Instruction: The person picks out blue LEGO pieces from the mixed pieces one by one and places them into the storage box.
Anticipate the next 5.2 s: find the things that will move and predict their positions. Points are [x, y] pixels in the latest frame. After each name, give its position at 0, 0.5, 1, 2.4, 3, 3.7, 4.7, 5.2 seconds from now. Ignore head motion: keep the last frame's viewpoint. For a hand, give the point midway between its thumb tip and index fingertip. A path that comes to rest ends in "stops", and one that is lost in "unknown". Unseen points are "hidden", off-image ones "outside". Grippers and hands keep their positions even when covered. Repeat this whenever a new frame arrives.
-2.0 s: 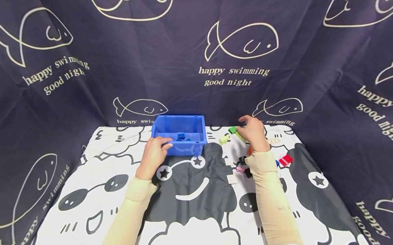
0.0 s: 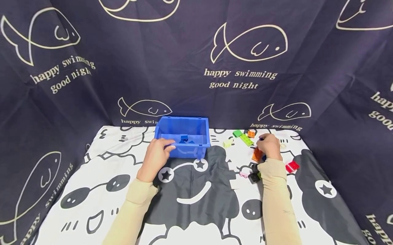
dark blue square LEGO brick: [262, 139] [260, 130] [250, 123] [211, 110] [201, 111] [193, 121] [187, 135] [187, 135]
right hand: [264, 141] [262, 129] [252, 121] [211, 108] [201, 111] [194, 122] [197, 125] [212, 122]

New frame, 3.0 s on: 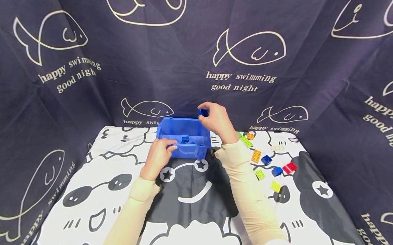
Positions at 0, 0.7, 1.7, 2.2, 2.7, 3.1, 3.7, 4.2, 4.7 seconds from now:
dark blue square LEGO brick: [203, 112] [196, 122] [188, 135] stops
right hand: [203, 112] [196, 123] [198, 126] [213, 123] [232, 125] [253, 133] [271, 138] [270, 146] [268, 157]

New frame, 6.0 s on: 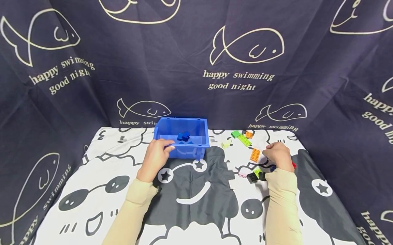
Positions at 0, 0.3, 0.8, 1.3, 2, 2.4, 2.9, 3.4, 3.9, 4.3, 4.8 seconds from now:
dark blue square LEGO brick: hidden [272, 145] [272, 140] [264, 129] [245, 115] [230, 113] [211, 112] [199, 117] [191, 122] hidden hidden
right hand: [271, 152] [273, 146] [273, 139] [266, 127] [248, 114] [233, 112] [213, 113] [200, 120] [193, 125] [191, 127] [191, 130]

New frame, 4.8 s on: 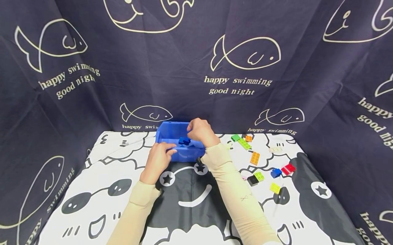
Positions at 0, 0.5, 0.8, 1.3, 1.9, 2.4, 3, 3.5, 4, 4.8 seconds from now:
right hand: [193, 134] [194, 133] [198, 129] [214, 126] [245, 131] [270, 140] [284, 157] [280, 170] [279, 174] [281, 174]

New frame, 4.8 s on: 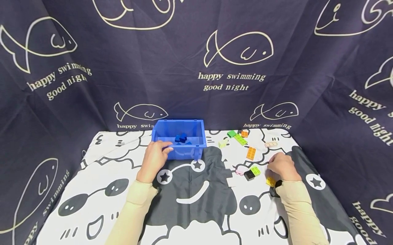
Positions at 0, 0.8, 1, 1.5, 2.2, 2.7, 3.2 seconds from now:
blue LEGO brick: hidden [271, 150] [270, 146] [263, 137] [237, 126] [213, 123] [198, 128]
right hand: [276, 168] [273, 153] [272, 148] [263, 137] [237, 126] [214, 124] [199, 129]

